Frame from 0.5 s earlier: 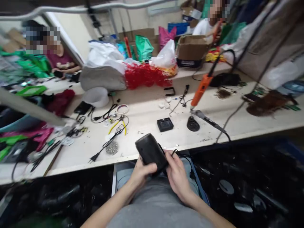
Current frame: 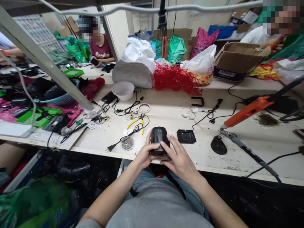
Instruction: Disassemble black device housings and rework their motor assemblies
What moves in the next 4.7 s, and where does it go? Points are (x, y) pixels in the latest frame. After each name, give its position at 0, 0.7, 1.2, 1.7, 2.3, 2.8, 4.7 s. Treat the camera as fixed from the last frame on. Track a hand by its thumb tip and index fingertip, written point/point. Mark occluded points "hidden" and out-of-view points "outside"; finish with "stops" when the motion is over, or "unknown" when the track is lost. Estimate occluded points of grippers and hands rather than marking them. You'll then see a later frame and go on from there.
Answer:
black plastic device housing: (160, 142) (160, 146) (162, 149) (164, 152) (157, 149) (160, 147) (159, 143)
orange electric screwdriver: (247, 112) (247, 112) (247, 112) (247, 112) (247, 112) (250, 106) (209, 125)

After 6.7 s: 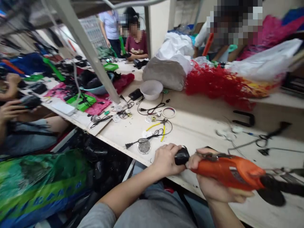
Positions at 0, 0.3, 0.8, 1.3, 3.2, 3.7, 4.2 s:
black plastic device housing: (181, 156) (182, 158) (180, 156) (183, 162) (166, 163) (174, 158) (175, 158)
orange electric screwdriver: hidden (254, 157) (202, 145) (229, 156) (175, 136) (218, 154) hidden
left hand: (186, 168)/(182, 149) (186, 169)/(180, 149) (183, 166)/(178, 152) (189, 171)/(183, 152) (172, 171)/(166, 153) (177, 173)/(171, 151) (175, 170)/(171, 152)

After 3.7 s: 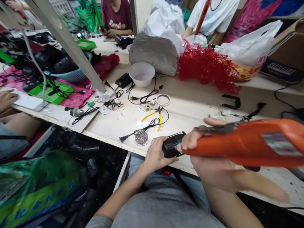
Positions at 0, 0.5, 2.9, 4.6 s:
black plastic device housing: (173, 145) (174, 146) hidden (181, 150)
orange electric screwdriver: (247, 144) hidden hidden (289, 115)

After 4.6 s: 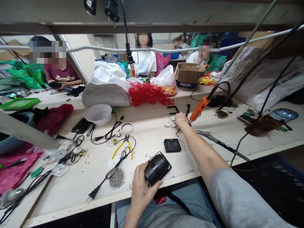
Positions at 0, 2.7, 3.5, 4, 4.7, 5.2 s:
black plastic device housing: (157, 168) (160, 165) (159, 165) (157, 163) (160, 162) (164, 162)
left hand: (156, 178)/(148, 163) (165, 180)/(153, 167) (166, 177)/(157, 165) (165, 178)/(155, 164) (161, 172)/(159, 165) (166, 173)/(165, 164)
right hand: (172, 120)/(176, 117) (161, 177)/(168, 182) (163, 168)/(163, 177) (164, 176)/(164, 180) unknown

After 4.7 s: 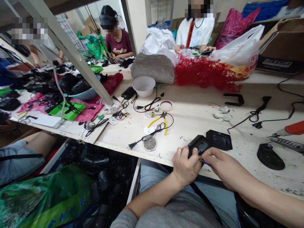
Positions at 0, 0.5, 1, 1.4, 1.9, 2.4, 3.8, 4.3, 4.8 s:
black plastic device housing: (198, 148) (204, 150) (202, 148) (203, 149) (201, 148) (201, 147) (199, 148) (199, 149) (196, 146)
small blue-handled screwdriver: hidden hidden (212, 166) (213, 165) (215, 164) (206, 158) (206, 160) hidden hidden
left hand: (197, 157)/(196, 149) (202, 160)/(204, 152) (206, 162)/(203, 150) (205, 161)/(204, 151) (202, 157)/(201, 150) (201, 155)/(199, 149) (201, 157)/(198, 149) (203, 158)/(199, 149) (198, 155)/(197, 149)

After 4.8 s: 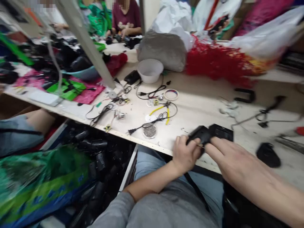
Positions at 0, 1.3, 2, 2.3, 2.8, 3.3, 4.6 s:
black plastic device housing: (199, 138) (201, 137) (200, 142) (200, 140) (200, 140) (203, 133) (192, 149)
left hand: (200, 146)/(199, 140) (200, 148)/(196, 145) (200, 147)/(196, 144) (199, 147)/(194, 145) (201, 147)/(195, 143) (198, 147)/(194, 144) (189, 139)/(187, 144)
right hand: (222, 155)/(210, 161) (207, 148)/(199, 147) (206, 146)/(201, 152) (211, 146)/(201, 148) (207, 144)/(200, 147) (202, 143)/(200, 153) (199, 133)/(194, 134)

